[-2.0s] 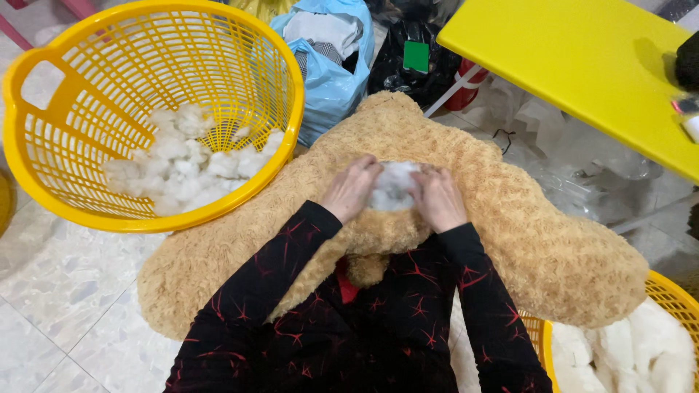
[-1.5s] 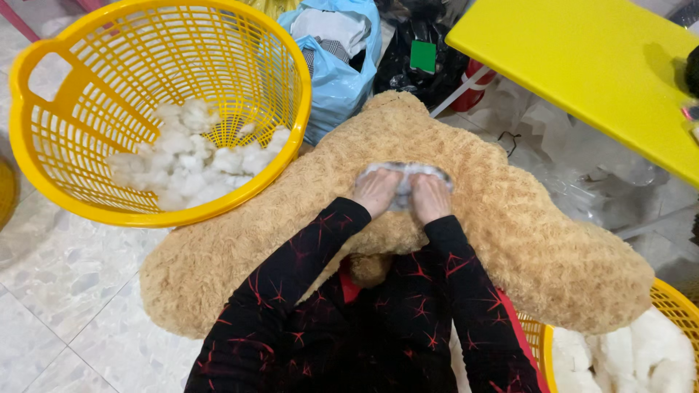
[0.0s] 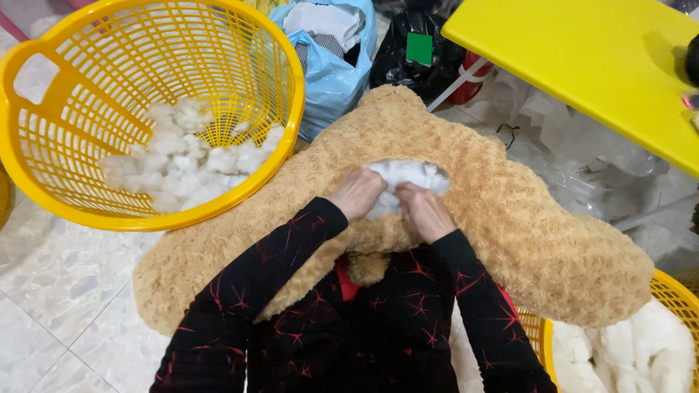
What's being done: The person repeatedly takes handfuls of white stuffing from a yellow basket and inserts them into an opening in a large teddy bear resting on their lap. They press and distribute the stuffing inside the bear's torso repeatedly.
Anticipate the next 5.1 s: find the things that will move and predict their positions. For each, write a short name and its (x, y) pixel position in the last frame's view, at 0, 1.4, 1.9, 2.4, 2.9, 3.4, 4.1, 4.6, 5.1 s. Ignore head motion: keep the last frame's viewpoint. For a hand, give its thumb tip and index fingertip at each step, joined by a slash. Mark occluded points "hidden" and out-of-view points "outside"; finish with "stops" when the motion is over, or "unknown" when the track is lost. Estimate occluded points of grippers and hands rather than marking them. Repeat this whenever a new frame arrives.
wad of white stuffing: (402, 181) (388, 183) (404, 183) (408, 181) (392, 185) (386, 182) (408, 184) (392, 181) (393, 182)
left hand: (372, 186)/(380, 188) (359, 170)/(366, 131) (386, 215)/(399, 179) (375, 202)/(378, 183) (363, 195)/(381, 162) (345, 195)/(368, 155) (368, 180)/(369, 180) (365, 176)/(364, 173) (351, 190)/(356, 194)
right hand: (407, 200)/(397, 190) (424, 180)/(426, 159) (397, 205)/(409, 174) (388, 208)/(399, 200) (411, 193)/(405, 176) (389, 191)/(394, 181) (385, 182)/(383, 164) (413, 180)/(410, 175) (421, 187)/(415, 180)

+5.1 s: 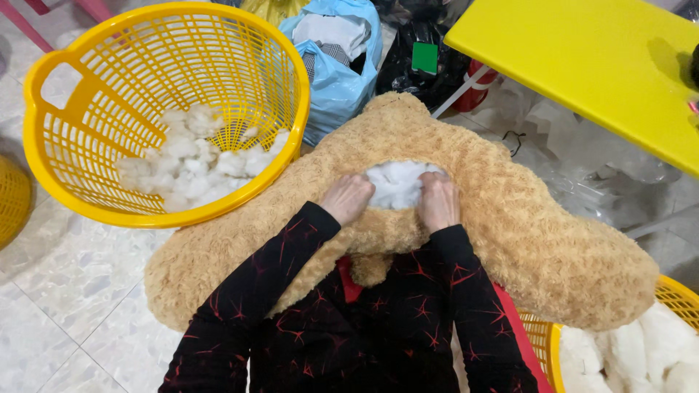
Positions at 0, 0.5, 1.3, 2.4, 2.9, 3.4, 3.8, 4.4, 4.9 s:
left hand: (356, 192)/(361, 196) (374, 183)/(387, 161) (366, 189)/(373, 177) (360, 175)/(367, 169) (362, 177)/(371, 162) (351, 189)/(361, 155) (376, 180)/(382, 177) (382, 174)/(384, 159) (382, 176)/(387, 172)
right hand: (425, 189)/(419, 182) (399, 190)/(398, 179) (393, 194)/(396, 166) (405, 188)/(408, 169) (419, 183)/(421, 179) (383, 196)/(375, 176) (404, 186)/(399, 175) (395, 186)/(401, 169) (400, 177)/(401, 168)

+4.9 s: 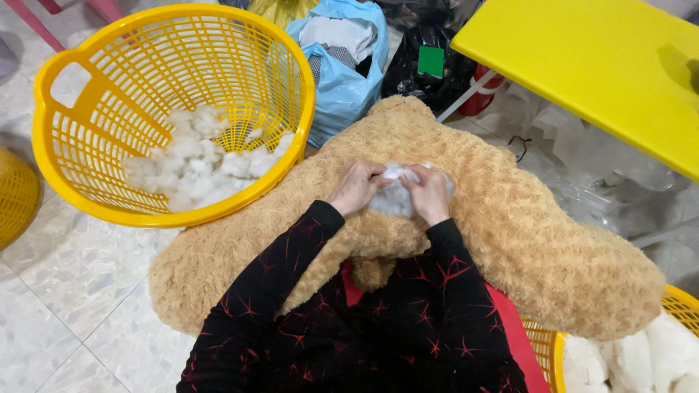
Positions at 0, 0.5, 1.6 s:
left hand: (385, 178)/(390, 174) (382, 187)/(378, 184) (370, 194)/(379, 180)
right hand: (403, 179)/(405, 170) (400, 175)/(407, 165) (438, 197)/(429, 176)

